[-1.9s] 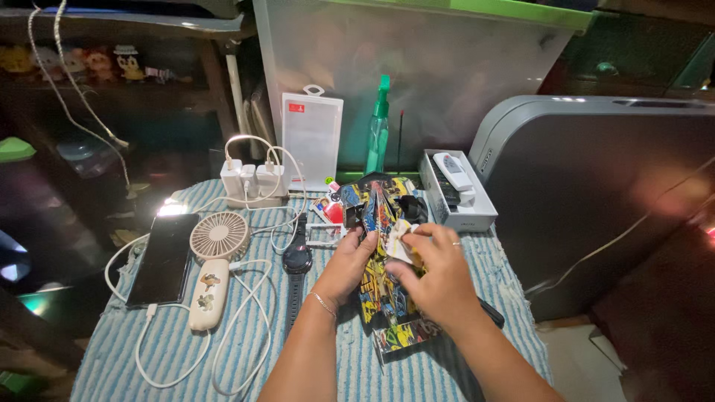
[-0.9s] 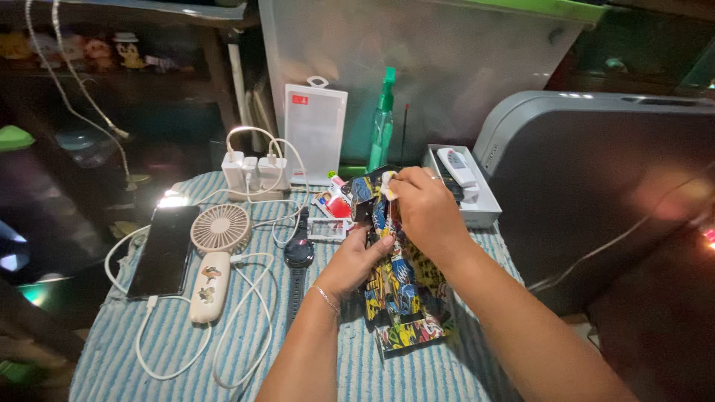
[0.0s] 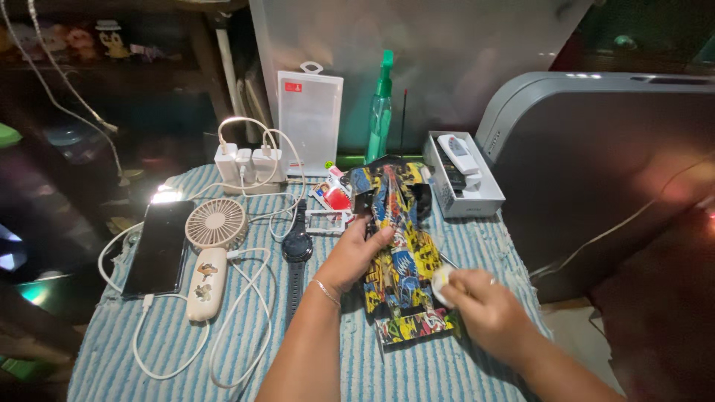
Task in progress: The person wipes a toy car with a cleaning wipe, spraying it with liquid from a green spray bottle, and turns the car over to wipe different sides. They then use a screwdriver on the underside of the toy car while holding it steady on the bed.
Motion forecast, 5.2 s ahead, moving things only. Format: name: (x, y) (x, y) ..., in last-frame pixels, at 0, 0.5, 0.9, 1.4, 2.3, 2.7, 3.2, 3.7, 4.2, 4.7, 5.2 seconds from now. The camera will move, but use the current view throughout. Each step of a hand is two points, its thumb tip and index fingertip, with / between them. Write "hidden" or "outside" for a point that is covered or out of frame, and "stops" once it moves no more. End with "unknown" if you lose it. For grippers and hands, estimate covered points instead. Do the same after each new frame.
white cleaning wipe: (442, 283) (410, 214) (391, 164) (442, 157) (438, 212) (408, 160) (432, 138) (441, 144) (441, 149) (380, 158) (362, 170)
left hand: (392, 229)/(394, 215) (392, 228)/(394, 218) (399, 236)/(394, 205) (404, 240)/(391, 197) (410, 245)/(397, 200) (411, 248)/(398, 201) (411, 246)/(397, 199) (411, 247)/(398, 199) (410, 246)/(394, 197) (413, 247)/(397, 202) (411, 247)/(395, 196)
right hand: (453, 293)/(442, 281) (422, 232)/(411, 216) (404, 178)/(393, 162) (462, 173)/(446, 159) (448, 230)/(431, 215) (424, 172)/(405, 160) (451, 154)/(436, 134) (454, 161)/(436, 153) (460, 164)/(437, 155) (393, 167)/(363, 163) (386, 173)/(368, 172)

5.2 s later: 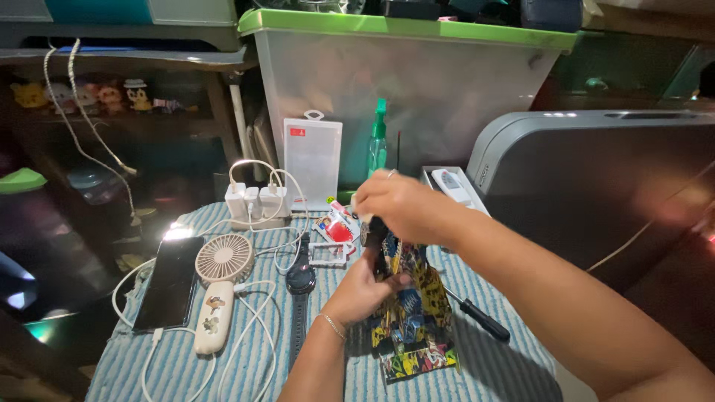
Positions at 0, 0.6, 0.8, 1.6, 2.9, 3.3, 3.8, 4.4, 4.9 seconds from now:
white cleaning wipe: (362, 207) (372, 206) (393, 201) (445, 182) (374, 233) (371, 231) (417, 201) (446, 199) (426, 231)
right hand: (383, 209)/(367, 209) (392, 220)/(374, 212) (414, 218)/(397, 210) (457, 176)/(450, 172) (385, 246)/(365, 230) (391, 245)/(373, 237) (430, 216)/(410, 209) (459, 211)/(447, 205) (444, 237)/(427, 241)

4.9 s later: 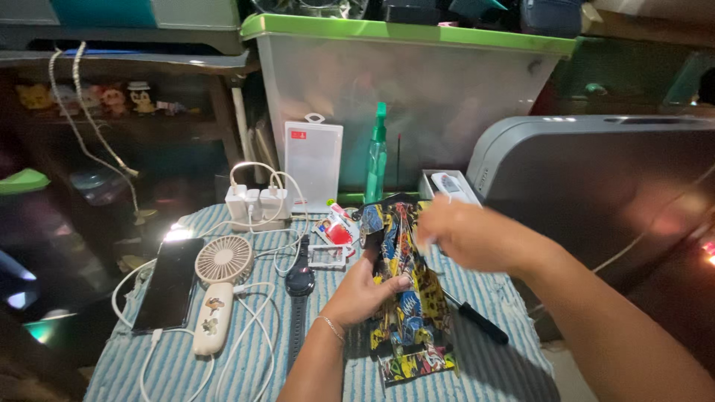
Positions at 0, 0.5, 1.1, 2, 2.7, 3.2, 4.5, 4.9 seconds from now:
white cleaning wipe: (425, 232) (404, 239) (403, 207) (424, 201) (450, 232) (422, 226) (398, 226) (418, 272)
left hand: (407, 279)/(391, 234) (408, 284)/(393, 233) (410, 281)/(394, 237) (410, 281)/(396, 236) (410, 279)/(394, 232) (408, 280)/(394, 238) (409, 286)/(394, 237) (393, 272)/(393, 239)
right hand: (442, 238)/(425, 242) (426, 243)/(413, 251) (418, 230)/(403, 215) (438, 211)/(419, 200) (477, 235)/(450, 237) (435, 245)/(417, 237) (404, 258)/(393, 242) (432, 293)/(412, 273)

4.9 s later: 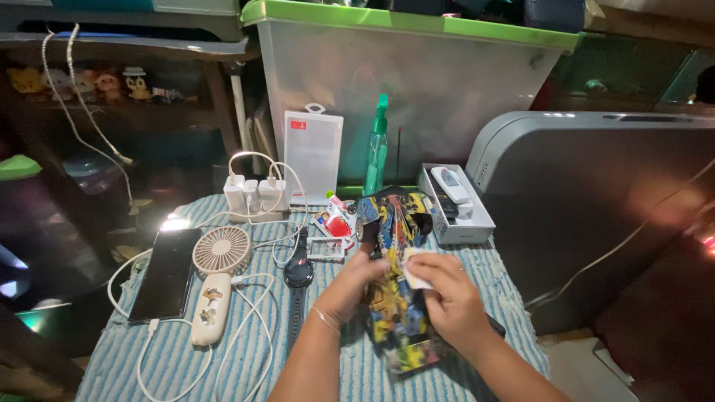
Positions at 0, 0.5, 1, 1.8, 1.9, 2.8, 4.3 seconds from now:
yellow graffiti-patterned toy race car: (397, 281) (394, 273) (395, 287) (399, 293) (398, 291) (399, 256) (390, 245)
white cleaning wipe: (417, 268) (426, 248) (415, 243) (410, 255) (427, 223) (498, 250) (471, 222)
left hand: (391, 267)/(392, 234) (368, 242)/(400, 239) (361, 231)/(398, 228) (368, 231)/(389, 222) (367, 234)/(388, 226) (348, 241)/(374, 226) (400, 272)/(379, 235)
right hand: (429, 289)/(411, 268) (422, 253)/(418, 235) (410, 246)/(406, 230) (429, 274)/(409, 257) (441, 238)/(426, 226) (501, 261)/(495, 242) (487, 238)/(470, 216)

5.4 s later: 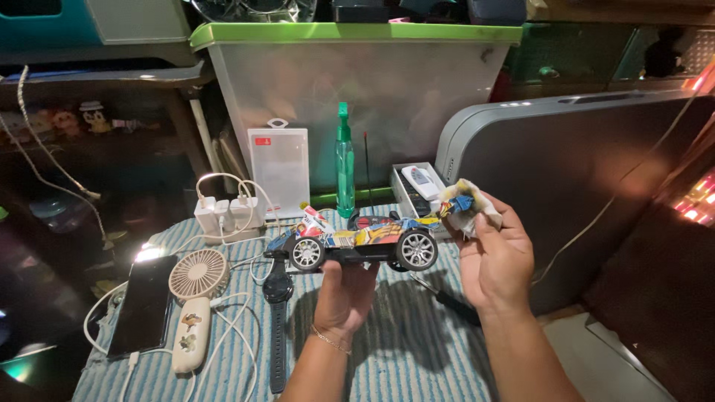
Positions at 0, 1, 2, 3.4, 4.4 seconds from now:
yellow graffiti-patterned toy race car: (363, 237) (375, 233) (356, 215) (355, 227) (352, 231)
white cleaning wipe: (471, 204) (411, 212) (374, 188) (382, 186) (368, 191)
left hand: (330, 261)/(351, 228) (352, 236)/(381, 223) (381, 244)/(317, 180) (367, 242)/(322, 201) (367, 243)/(324, 201)
right hand: (480, 218)/(477, 199) (423, 240)/(408, 214) (399, 208)/(377, 190) (397, 199)/(374, 193) (384, 197)/(365, 192)

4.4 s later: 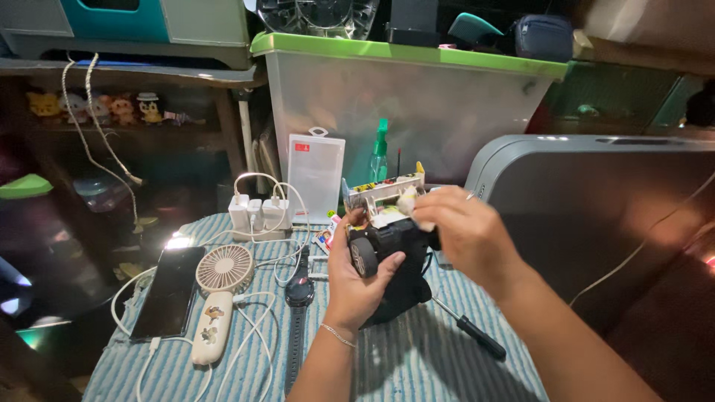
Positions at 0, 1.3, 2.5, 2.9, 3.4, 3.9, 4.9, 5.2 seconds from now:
yellow graffiti-patterned toy race car: (391, 243) (395, 240) (400, 238) (393, 243) (395, 241) (390, 244) (382, 258) (390, 265)
white cleaning wipe: (414, 207) (418, 208) (423, 168) (405, 187) (414, 184) (426, 247) (384, 215) (394, 215)
left hand: (405, 257)/(366, 211) (411, 261)/(371, 208) (411, 265)/(370, 205) (408, 263)/(366, 206) (405, 261)/(364, 204) (403, 260)/(360, 206) (362, 232)/(348, 211) (379, 241)/(362, 217)
right hand: (429, 214)/(412, 207) (445, 223)/(416, 208) (441, 198)/(414, 188) (418, 209)/(404, 202) (433, 210)/(412, 196) (444, 263)/(426, 253) (396, 245)/(382, 228) (408, 236)/(397, 221)

